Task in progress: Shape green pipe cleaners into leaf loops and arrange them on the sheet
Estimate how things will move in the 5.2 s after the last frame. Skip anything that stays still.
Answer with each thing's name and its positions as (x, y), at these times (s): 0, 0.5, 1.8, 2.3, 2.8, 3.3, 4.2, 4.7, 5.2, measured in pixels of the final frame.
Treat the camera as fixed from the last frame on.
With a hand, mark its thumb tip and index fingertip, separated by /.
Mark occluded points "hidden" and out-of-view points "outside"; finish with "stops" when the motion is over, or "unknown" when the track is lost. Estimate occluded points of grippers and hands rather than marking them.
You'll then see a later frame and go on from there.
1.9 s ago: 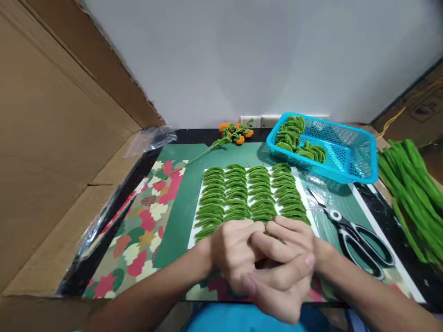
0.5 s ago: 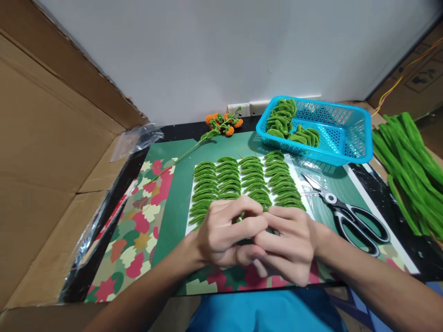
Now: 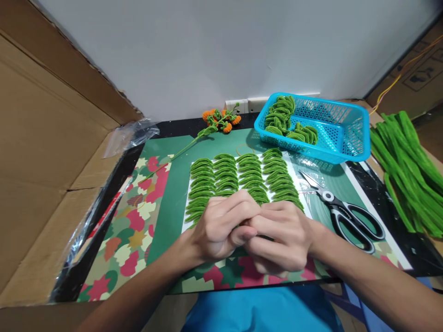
left hand: (259, 239)/(261, 226) (252, 224)/(258, 224) (180, 147)/(225, 129) (239, 197)/(255, 156) (261, 201)/(300, 211) (227, 174)/(268, 176) (215, 166)/(252, 153) stops
right hand: (250, 245)/(260, 252) (244, 238)/(258, 250) (340, 175)/(272, 113) (239, 210)/(254, 219) (225, 268)/(252, 264) (231, 260)/(207, 237) unknown

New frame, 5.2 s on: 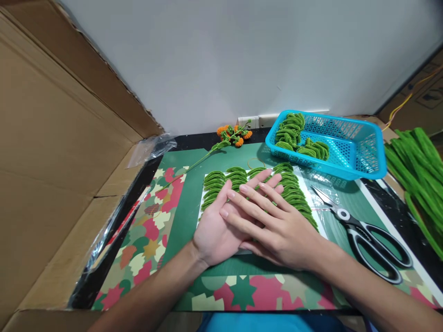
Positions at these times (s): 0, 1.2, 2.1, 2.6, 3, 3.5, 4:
left hand: (235, 178)/(269, 169) (326, 174)/(320, 184) (364, 224)/(352, 230) (215, 190)/(199, 214) (199, 179)/(188, 196) (199, 177)/(189, 187) (197, 174)/(189, 182)
right hand: (241, 240)/(224, 214) (186, 285)/(155, 272) outside (405, 251)/(398, 273) (394, 239)/(396, 267) (437, 238)/(413, 251) (416, 237)/(410, 242)

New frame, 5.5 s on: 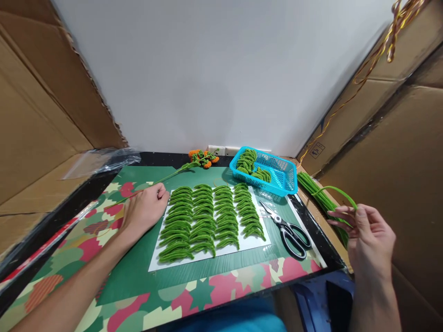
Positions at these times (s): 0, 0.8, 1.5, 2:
long green pipe cleaner: (328, 188) (294, 215) (263, 208) (260, 205)
left hand: (168, 194)/(158, 201) (206, 214)/(223, 228) (206, 238)/(224, 218) (237, 266)/(256, 239)
right hand: (356, 208)/(354, 209) (351, 269)/(344, 273) (314, 268)/(299, 259) (282, 255)/(274, 248)

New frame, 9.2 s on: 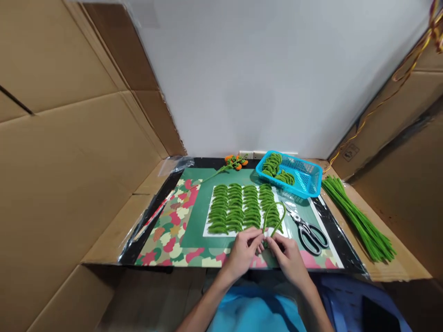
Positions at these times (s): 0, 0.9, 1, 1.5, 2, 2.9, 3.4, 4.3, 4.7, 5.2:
long green pipe cleaner: (278, 204) (301, 220) (301, 236) (306, 229) (301, 236) (300, 217) (299, 213) (309, 250) (307, 252) (290, 253)
left hand: (266, 235)/(270, 246) (265, 233)/(273, 242) (265, 237)/(275, 241) (269, 234)/(278, 242) (270, 237)/(279, 239) (266, 238)/(268, 246) (259, 239)/(255, 249) (266, 246)/(262, 261) (269, 246)/(268, 259) (266, 240)/(262, 251)
right hand: (266, 239)/(270, 253) (269, 243)/(267, 251) (270, 243)/(268, 251) (273, 243)/(269, 247) (275, 245)/(274, 254) (297, 244)/(312, 230) (305, 232)/(295, 219) (320, 245)/(311, 260) (313, 247)/(317, 264) (310, 246)/(321, 269)

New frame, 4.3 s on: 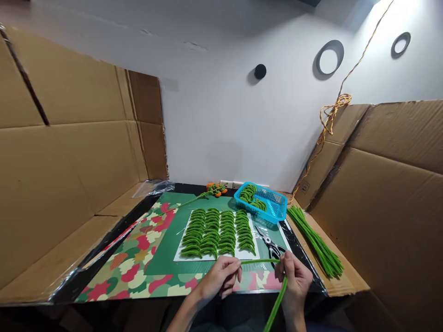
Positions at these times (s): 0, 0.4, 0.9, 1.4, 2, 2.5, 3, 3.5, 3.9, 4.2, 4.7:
long green pipe cleaner: (278, 261) (276, 263) (262, 266) (263, 268) (254, 268) (256, 264) (250, 264) (248, 265) (243, 266) (245, 278) (243, 315)
left hand: (242, 260)/(237, 282) (244, 260)/(243, 280) (242, 255)/(238, 272) (240, 253)/(242, 266) (240, 257)/(233, 268) (243, 257)/(237, 267) (239, 249)/(240, 262) (238, 250)/(238, 268) (236, 248)/(239, 253) (235, 248)/(239, 255) (252, 275)/(254, 288)
right hand: (285, 253)/(280, 273) (280, 256)/(286, 277) (277, 253)/(288, 279) (280, 253)/(291, 278) (270, 258)/(286, 285) (269, 260)/(288, 286) (259, 262)/(276, 286) (257, 262)/(272, 285) (251, 267)/(264, 287) (262, 262)/(257, 251) (244, 264)/(242, 277)

